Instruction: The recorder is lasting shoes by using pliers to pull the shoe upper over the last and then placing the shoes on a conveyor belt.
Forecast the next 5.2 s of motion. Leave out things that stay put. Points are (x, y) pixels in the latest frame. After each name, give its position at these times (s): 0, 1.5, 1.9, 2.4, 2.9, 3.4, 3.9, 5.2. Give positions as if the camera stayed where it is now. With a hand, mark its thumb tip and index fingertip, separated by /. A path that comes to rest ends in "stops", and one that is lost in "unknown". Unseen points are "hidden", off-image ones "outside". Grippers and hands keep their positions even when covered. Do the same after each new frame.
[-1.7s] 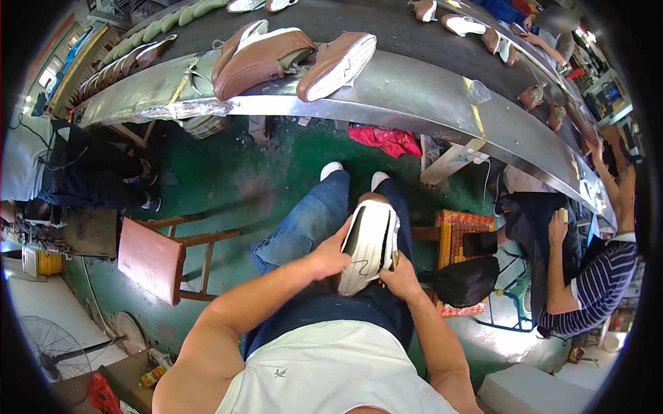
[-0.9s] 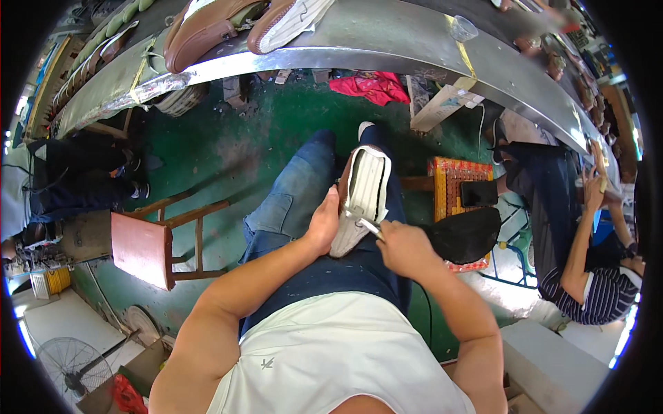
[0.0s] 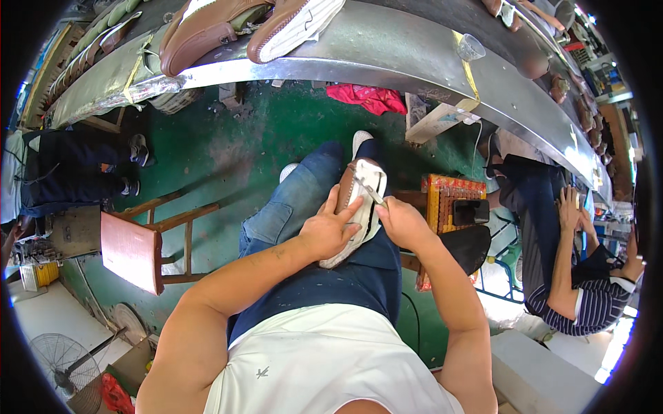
metal lasting pliers: (372, 195) (375, 232) (359, 226) (370, 221) (380, 233) (381, 196) (374, 244) (359, 262)
left hand: (353, 224)/(357, 195) (343, 224)/(347, 212) (337, 201)/(348, 190) (349, 211)/(340, 184) (350, 215)/(360, 194) (347, 213)/(340, 183) (352, 214)/(349, 190) (348, 235)/(344, 203)
right hand: (377, 208)/(386, 210) (386, 253)/(388, 231) (362, 248)/(368, 241) (368, 243)/(368, 243) (383, 247)/(371, 251) (383, 207)/(384, 223) (381, 263)/(386, 262) (368, 281)/(380, 274)

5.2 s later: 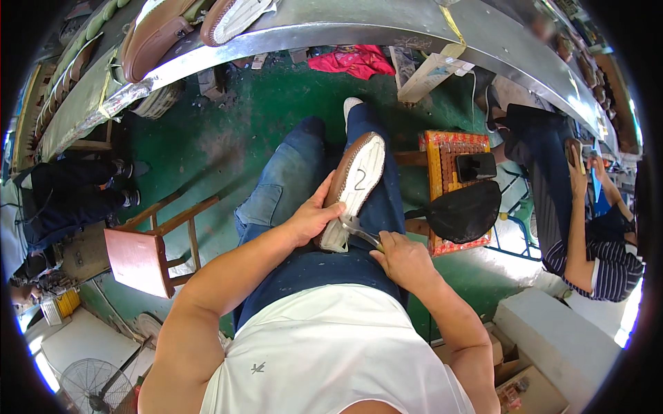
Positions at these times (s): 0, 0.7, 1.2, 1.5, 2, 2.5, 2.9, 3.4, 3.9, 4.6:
metal lasting pliers: (362, 234) (372, 203) (386, 192) (388, 189) (386, 185) (382, 196) (363, 201) (354, 171) (365, 195) (385, 177)
brown loafer with white bottom: (351, 190) (347, 188) outside outside outside stops
brown loafer with white bottom: (237, 18) (237, 18) (237, 18) (247, 3) outside (324, 194) (323, 200) (323, 194) (328, 195) (346, 186)
left hand: (346, 207)/(339, 174) (333, 217)/(326, 181) outside outside outside (326, 176)/(322, 135) (316, 172)/(317, 132) (317, 153)/(321, 127) (327, 157)/(327, 132) (325, 192)/(335, 152)
right hand: (373, 253)/(385, 244) (380, 225)/(381, 230) (392, 205)/(381, 215) (397, 198)/(382, 207) (393, 196)/(380, 207) (378, 228)/(376, 216) (364, 233)/(356, 226) (353, 197)/(357, 188) (375, 232)/(379, 226) (367, 200)/(380, 189)

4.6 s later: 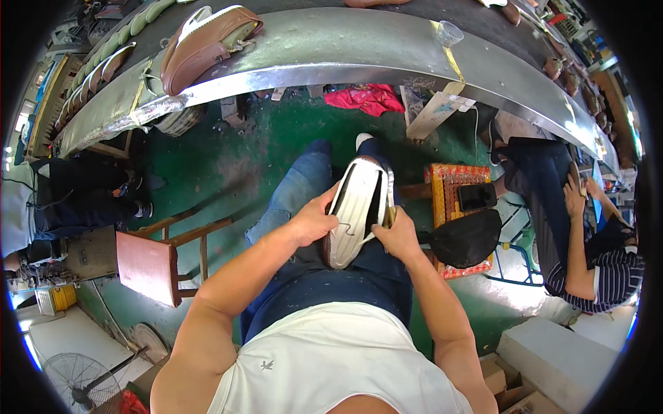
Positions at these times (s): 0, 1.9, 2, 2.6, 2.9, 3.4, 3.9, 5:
metal lasting pliers: (391, 205) (375, 189) (373, 188) (413, 225) (408, 230) (379, 224) (382, 214) (376, 219)
brown loafer with white bottom: (355, 212) (358, 213) (357, 213) (358, 191) (356, 201) (356, 219) (357, 223) (347, 226)
left hand: (336, 216)/(347, 180) (349, 228)/(344, 201) (344, 225)/(336, 202) (355, 194)/(343, 131) (376, 169)/(368, 128) (343, 216)/(340, 214) (348, 186)/(357, 197) (361, 188)/(358, 185)
right hand: (374, 226)/(386, 216) (380, 208)/(390, 210) (380, 209)/(389, 211) (414, 237)/(404, 240) (401, 250)/(400, 245) (389, 247)/(389, 237) (395, 235)/(400, 236) (378, 232)/(371, 241)

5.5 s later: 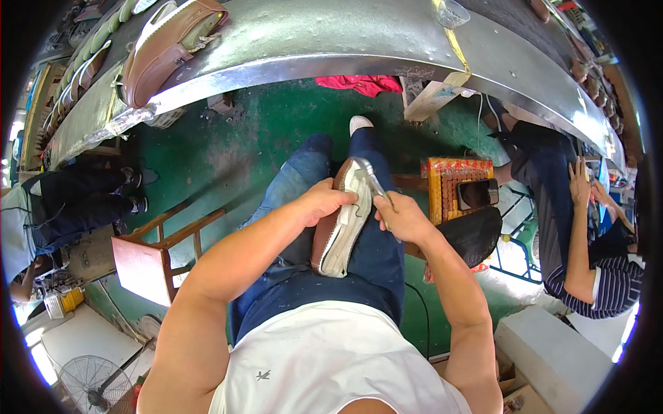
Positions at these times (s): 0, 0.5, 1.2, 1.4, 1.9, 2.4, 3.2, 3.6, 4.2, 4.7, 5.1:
metal lasting pliers: (375, 186) (359, 235) (367, 245) (357, 259) (362, 261) (367, 215) (389, 234) (393, 225) (404, 184) hidden hidden
brown loafer with white bottom: (342, 217) (339, 217) (343, 219) (341, 218) (344, 220) (346, 220) (340, 109) outside outside stops
left hand: (356, 196)/(349, 188) (354, 195)/(352, 190) (354, 216)/(343, 185) (353, 215)/(340, 184) (344, 232)/(327, 189) (340, 250)/(318, 206) (316, 135)/(320, 91) outside outside outside outside
right hand: (378, 205)/(384, 218) (373, 254)/(381, 240) (377, 264)/(385, 262) (374, 276)/(382, 271) (378, 278)/(387, 274) (371, 234)/(384, 239) (397, 246)/(386, 256) (402, 233)/(387, 248) (413, 186)/(399, 207) (410, 157)/(402, 178) (408, 167)/(397, 186)

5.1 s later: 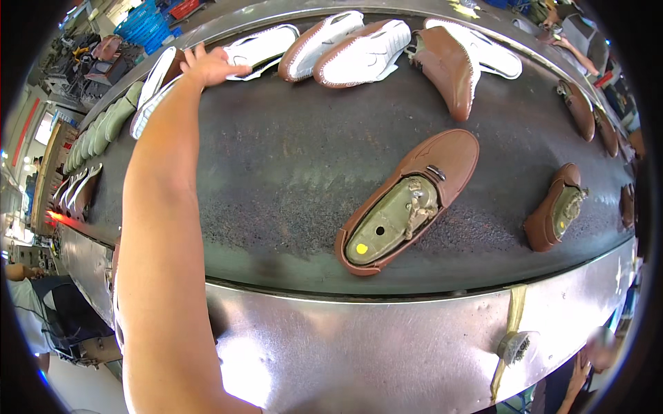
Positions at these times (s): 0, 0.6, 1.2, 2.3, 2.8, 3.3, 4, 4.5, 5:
metal lasting pliers: hidden hidden (392, 403) outside outside outside outside outside outside
brown loafer with white bottom: (257, 51) (250, 58) (244, 110) outside outside outside outside outside outside
left hand: (246, 75)/(216, 55) (228, 72)/(206, 55) (240, 96)/(250, 105) outside outside outside outside outside outside
right hand: (413, 396)/(399, 409) (409, 385)/(394, 396) (401, 406)/outside outside outside outside outside outside outside

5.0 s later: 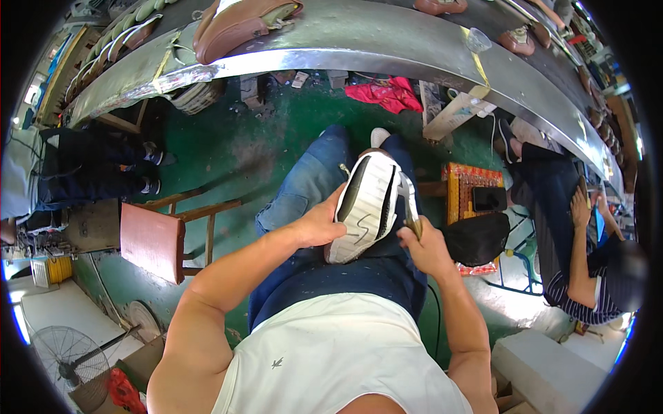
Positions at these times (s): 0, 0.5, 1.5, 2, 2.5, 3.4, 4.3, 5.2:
metal lasting pliers: (410, 205) (382, 229) (410, 182) (387, 224) (425, 223) (391, 213) (384, 210) (410, 219)
brown loafer with white bottom: (363, 206) (371, 214) (375, 206) (372, 210) (379, 175) (376, 206) (376, 203) (383, 206)
left hand: (345, 228)/(353, 184) (354, 213)/(352, 197) (373, 220)/(379, 193) (360, 227)/(343, 198) (376, 191)/(377, 134) (364, 197)/(365, 183) (371, 201)/(371, 170) (381, 206)/(391, 185)
right hand: (403, 236)/(410, 227) (401, 248)/(401, 229) (414, 206)/(416, 206) (394, 233)/(401, 236) (420, 240)/(416, 239) (403, 238)/(409, 232) (380, 227)/(379, 230) (411, 237)/(406, 241)

